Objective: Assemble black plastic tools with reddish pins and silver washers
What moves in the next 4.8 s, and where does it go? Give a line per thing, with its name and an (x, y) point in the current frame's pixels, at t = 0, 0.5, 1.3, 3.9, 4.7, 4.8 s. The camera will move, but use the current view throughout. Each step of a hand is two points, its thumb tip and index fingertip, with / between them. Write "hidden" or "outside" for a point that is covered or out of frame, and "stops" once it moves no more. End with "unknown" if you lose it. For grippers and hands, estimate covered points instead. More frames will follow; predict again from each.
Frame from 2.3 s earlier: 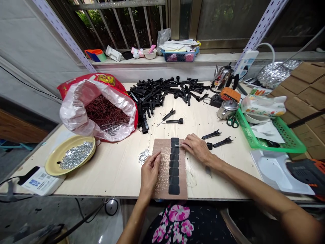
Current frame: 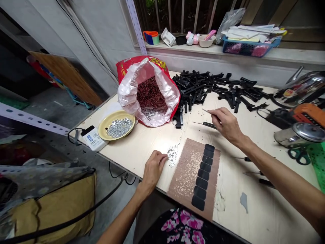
black plastic tool with pin: (219, 118) (198, 166) (206, 167) (229, 187) (276, 175) (276, 175)
left hand: (167, 158)/(169, 157) (168, 158)/(169, 158) (178, 157)/(176, 154) (192, 156)/(191, 149) stops
right hand: (213, 117)/(208, 113) (185, 162)/(180, 158) (188, 161)/(185, 159) (213, 177)/(209, 178) (242, 173)/(243, 177) (244, 160)/(242, 160)

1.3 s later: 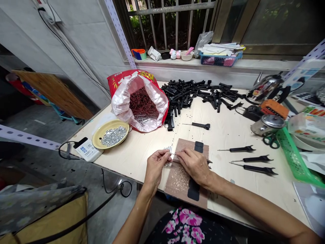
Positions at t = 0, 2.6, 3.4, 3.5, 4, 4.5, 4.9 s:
black plastic tool with pin: (196, 159) (218, 176) (254, 160) (254, 159) (254, 158) stops
black plastic tool with pin: (200, 125) (200, 125) (200, 125) (200, 125) (201, 124) (199, 142) (193, 155)
left hand: (171, 154)/(169, 152) (184, 153)/(183, 147) (184, 153)/(183, 148) (184, 153)/(183, 148) (159, 152)/(162, 150) (161, 153)/(160, 153) (168, 150)/(166, 151)
right hand: (180, 157)/(177, 156) (203, 168)/(200, 171) (227, 161)/(228, 164) (226, 150)/(225, 150) (191, 122)/(191, 124) (184, 139)/(181, 138) (178, 153)/(172, 150)

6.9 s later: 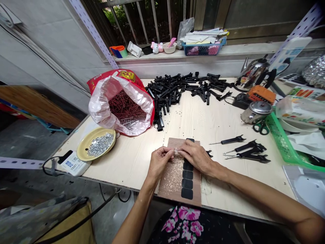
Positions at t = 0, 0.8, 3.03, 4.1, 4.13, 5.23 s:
black plastic tool with pin: (198, 153) (209, 173) (235, 141) stops
bunch of black plastic tools: hidden hidden (167, 123) (149, 128) (149, 128) (123, 146)
left hand: (175, 151)/(174, 151) (171, 149)/(171, 145) (163, 129)/(166, 125) (154, 121)/(157, 123) (155, 121)/(157, 123) (129, 141)/(131, 138)
right hand: (181, 153)/(179, 153) (191, 173)/(191, 175) unknown

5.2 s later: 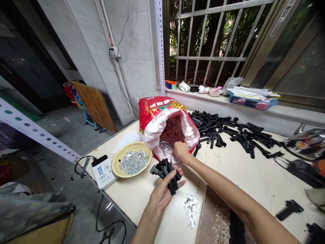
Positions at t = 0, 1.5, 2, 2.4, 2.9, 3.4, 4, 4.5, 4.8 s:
bunch of black plastic tools: (167, 174) (164, 171) (163, 169) (173, 173) (162, 170) (155, 171) (162, 169) (157, 170) (158, 168)
left hand: (176, 171)/(175, 167) (177, 174)/(172, 176) (176, 172)/(171, 175) (179, 179)/(173, 177) (174, 172)/(170, 173) (169, 172)/(164, 166) (174, 172)/(170, 164) (168, 174)/(164, 170) (170, 172)/(164, 167)

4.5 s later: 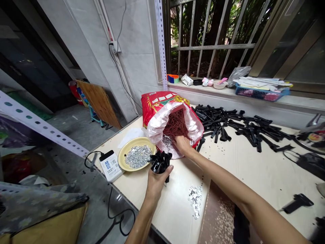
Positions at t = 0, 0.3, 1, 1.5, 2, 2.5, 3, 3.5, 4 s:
bunch of black plastic tools: (161, 163) (162, 162) (172, 161) (172, 161) (166, 160) (173, 160) (179, 158) (189, 151) (194, 144)
left hand: (172, 167)/(168, 163) (174, 165)/(168, 160) (176, 167)/(174, 159) (182, 168)/(176, 162) (177, 164)/(170, 161) (185, 167)/(181, 160) (194, 161)/(187, 159) (190, 147)/(187, 147) (192, 147)/(191, 152)
right hand: (175, 141)/(175, 142) (177, 141)/(176, 141) (193, 145)/(187, 147) (178, 143)/(173, 133) (172, 137)/(171, 138) (184, 138)/(185, 125) (194, 146)/(190, 134) (188, 158)/(185, 146) (192, 145)/(191, 139)

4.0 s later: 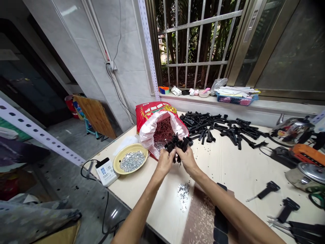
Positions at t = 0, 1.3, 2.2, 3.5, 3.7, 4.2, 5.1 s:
bunch of black plastic tools: (178, 146) (210, 159) (219, 165) stops
black plastic tool with pin: hidden hidden (263, 209) (228, 217) (228, 214) (233, 217) (241, 215)
left hand: (176, 148)/(176, 153) (196, 152)/(196, 149) (258, 203)/(277, 192) (190, 199)/(189, 203) (193, 201)/(192, 201) (198, 200)/(195, 200) (206, 201)/(202, 199)
right hand: (176, 147)/(175, 142) (213, 152)/(212, 153) (235, 181)/(230, 179) (207, 210)/(198, 204) (205, 207)/(197, 202) (208, 206)/(204, 204) (214, 204)/(210, 205)

